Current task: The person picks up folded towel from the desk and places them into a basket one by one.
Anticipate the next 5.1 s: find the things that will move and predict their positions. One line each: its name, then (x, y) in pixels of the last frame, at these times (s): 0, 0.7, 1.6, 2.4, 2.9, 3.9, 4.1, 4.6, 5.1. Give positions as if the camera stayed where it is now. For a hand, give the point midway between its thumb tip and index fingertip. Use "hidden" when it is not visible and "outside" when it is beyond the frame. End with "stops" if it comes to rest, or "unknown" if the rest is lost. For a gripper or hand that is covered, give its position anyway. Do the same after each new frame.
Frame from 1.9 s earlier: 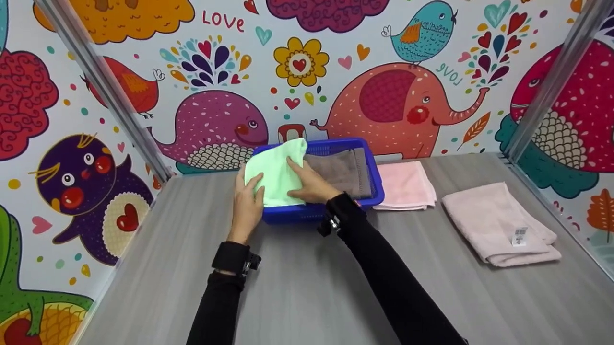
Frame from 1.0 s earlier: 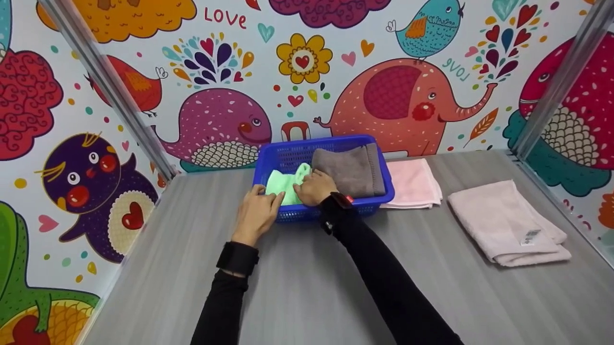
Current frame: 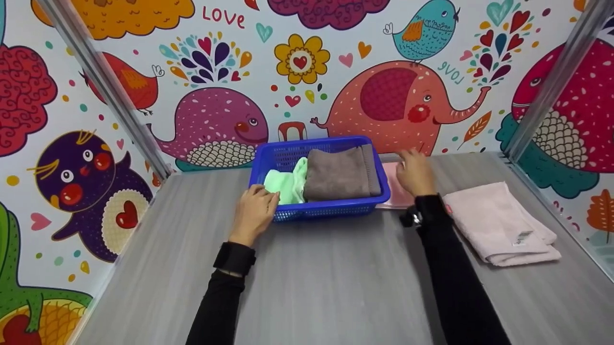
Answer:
small pink towel: (401, 185) (406, 198) (410, 244) (357, 257) (359, 258) (361, 263) (362, 262) (353, 234) (314, 188)
left hand: (277, 203) (275, 204) (278, 198) (278, 193) (315, 243) (335, 265) (336, 263) (321, 237) (289, 196)
right hand: (393, 162) (391, 209) (396, 255) (344, 269) (374, 248) (372, 259) (375, 261) (368, 235) (332, 194)

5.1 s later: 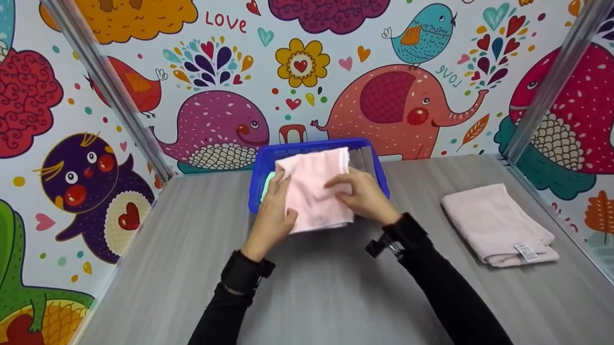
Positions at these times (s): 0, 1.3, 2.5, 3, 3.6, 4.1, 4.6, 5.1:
small pink towel: (315, 189) (288, 180) stops
pale pink towel with tag: (498, 225) (498, 225) (498, 225) (488, 225) (426, 227) (418, 230) (421, 249) (370, 258)
left hand: (290, 197) (274, 207) (276, 208) (277, 207) (278, 207) (278, 206) (284, 199) (315, 222)
right hand: (332, 195) (305, 192) (462, 185) (489, 224) (424, 226) (418, 230) (424, 252) (374, 259)

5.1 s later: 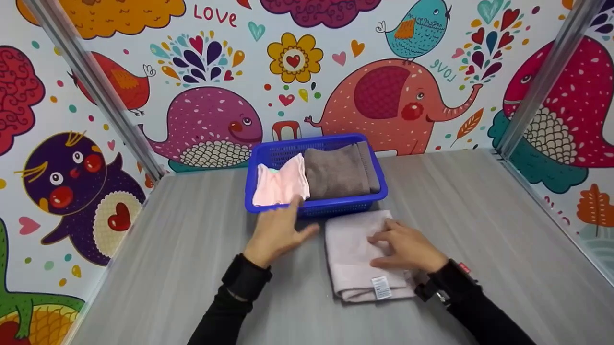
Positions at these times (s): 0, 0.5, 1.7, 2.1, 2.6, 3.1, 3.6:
pale pink towel with tag: (366, 256) (353, 257) (308, 181) (284, 167) (284, 172) stops
left hand: (310, 220) (333, 261) (287, 189) (263, 177) (268, 189) (267, 192) (270, 183)
right hand: (370, 256) (359, 252) (313, 184) (294, 172) (299, 183) (298, 186) (311, 176)

